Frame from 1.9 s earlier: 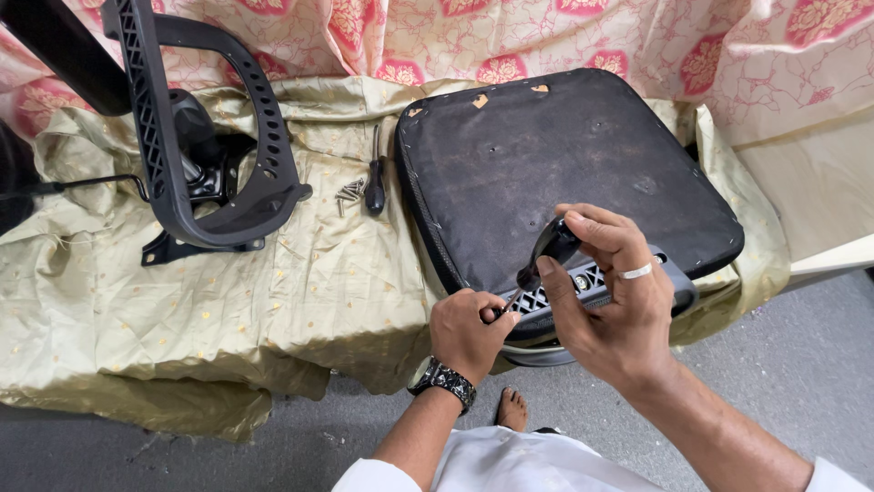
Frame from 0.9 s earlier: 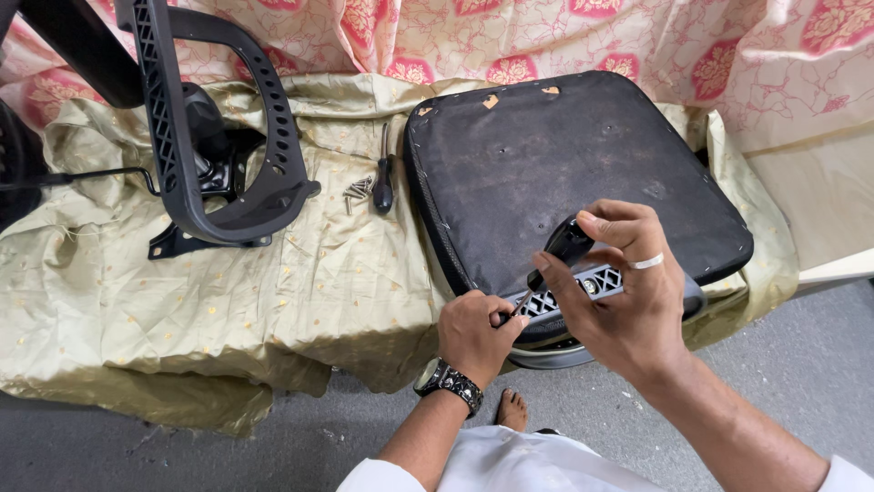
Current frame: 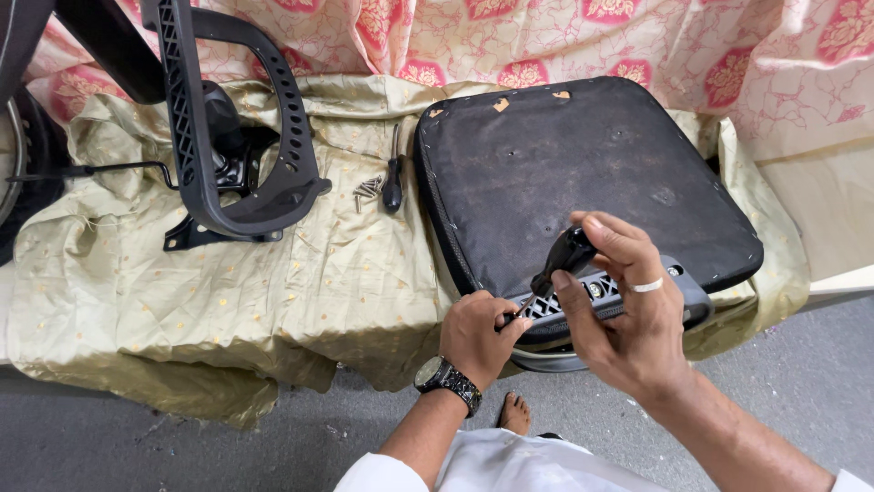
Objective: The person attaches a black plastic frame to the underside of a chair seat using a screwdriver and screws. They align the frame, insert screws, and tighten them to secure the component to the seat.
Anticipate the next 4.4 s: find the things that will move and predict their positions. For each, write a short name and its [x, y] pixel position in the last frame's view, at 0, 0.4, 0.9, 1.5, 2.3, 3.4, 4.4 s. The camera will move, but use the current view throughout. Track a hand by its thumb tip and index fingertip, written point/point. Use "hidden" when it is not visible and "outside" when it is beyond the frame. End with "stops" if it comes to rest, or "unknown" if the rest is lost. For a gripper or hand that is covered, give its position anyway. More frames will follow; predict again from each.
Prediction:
right hand: [560, 280]/[593, 235] [555, 273]/[596, 235] [553, 269]/[597, 229] [550, 269]/[601, 229] [561, 273]/[594, 238] [559, 270]/[599, 239] [575, 267]/[597, 222]

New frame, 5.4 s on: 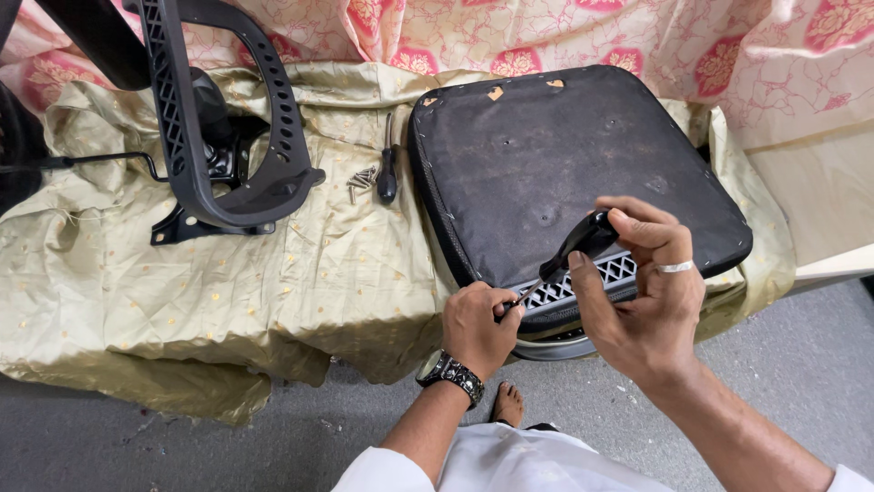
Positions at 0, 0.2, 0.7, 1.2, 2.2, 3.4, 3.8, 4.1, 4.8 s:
right hand: [577, 258]/[619, 230] [562, 252]/[615, 224] [563, 262]/[598, 225] [554, 258]/[595, 227] [560, 263]/[599, 232] [561, 256]/[615, 227] [569, 247]/[613, 224] [575, 241]/[608, 215] [561, 265]/[596, 239]

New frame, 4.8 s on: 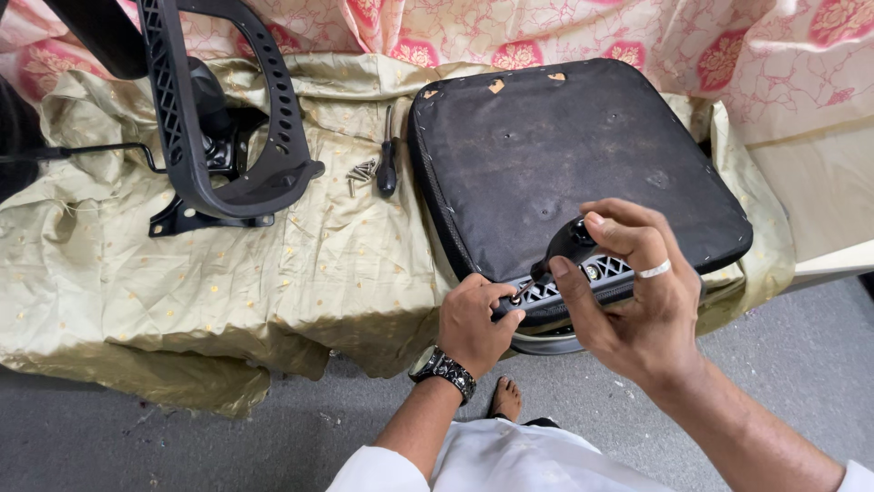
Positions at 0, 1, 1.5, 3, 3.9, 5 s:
large black-handled screwdriver: [561, 251] [555, 245] [557, 251] [582, 235] [580, 245] [586, 249]
silver screw: [515, 299] [516, 298] [517, 299] [517, 300] [522, 301] [531, 308]
right hand: [559, 259]/[595, 232] [552, 263]/[584, 231] [542, 263]/[587, 229] [576, 245]/[617, 210] [581, 251]/[614, 222] [580, 261]/[623, 224]

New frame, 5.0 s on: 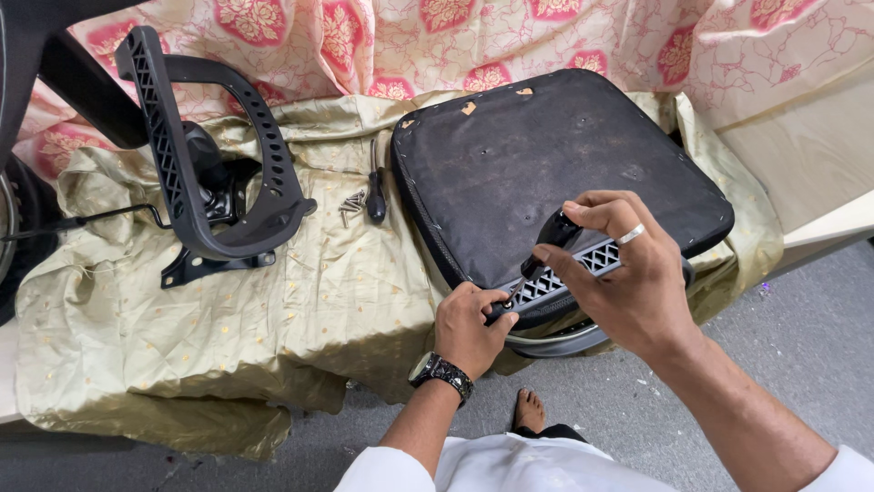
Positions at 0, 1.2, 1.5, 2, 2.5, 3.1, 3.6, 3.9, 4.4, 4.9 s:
large black-handled screwdriver: [549, 242] [552, 247] [554, 250] [551, 246] [546, 255] [550, 250] [547, 251] [540, 257] stops
silver screw: [507, 303] [513, 306] [518, 306] [526, 308] [521, 310] [515, 311] stops
right hand: [546, 254]/[577, 214] [551, 248]/[575, 219] [545, 256]/[574, 221] [551, 264]/[565, 222] [541, 269]/[559, 231] [550, 259]/[570, 227] [538, 259]/[568, 223] [536, 268]/[562, 228] stops

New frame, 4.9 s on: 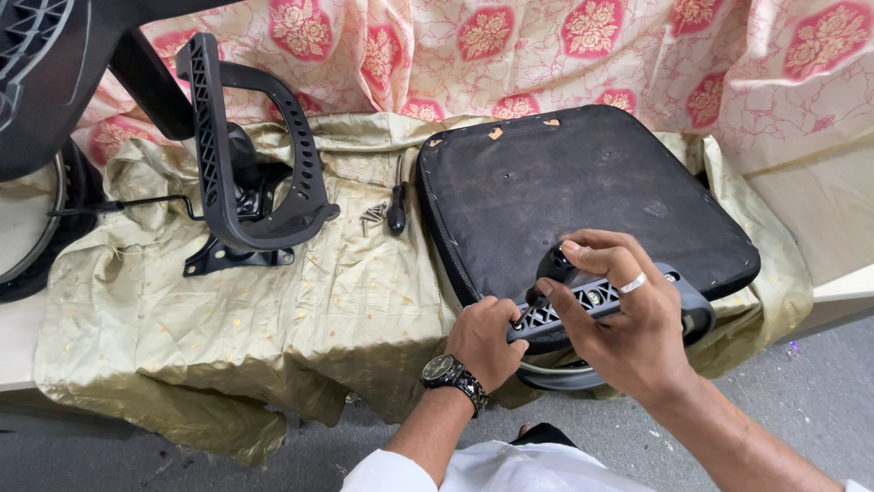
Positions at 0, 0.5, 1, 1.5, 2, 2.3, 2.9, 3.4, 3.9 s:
right hand: [541, 286]/[571, 252] [555, 282]/[577, 244] [546, 285]/[570, 253] [552, 285]/[585, 257] [562, 287]/[583, 261] [559, 279]/[583, 254] [555, 284]/[586, 258] [549, 277]/[573, 244] [540, 282]/[568, 245]

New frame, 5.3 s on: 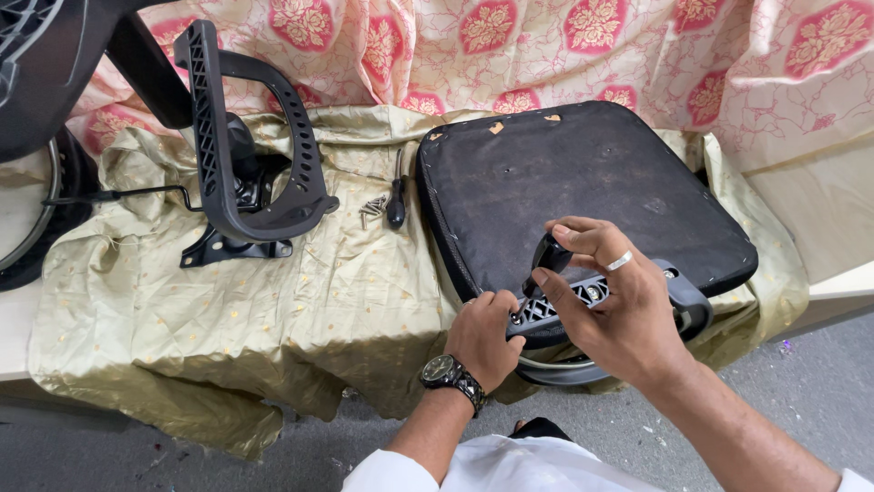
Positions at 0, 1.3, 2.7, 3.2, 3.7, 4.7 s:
large black-handled screwdriver: [545, 261] [554, 257] [553, 260] [555, 263] [558, 261] [603, 255]
right hand: [543, 277]/[559, 238] [544, 262]/[577, 240] [542, 258]/[572, 243] [542, 257]/[577, 243] [549, 259]/[579, 242] [625, 217]/[643, 203]

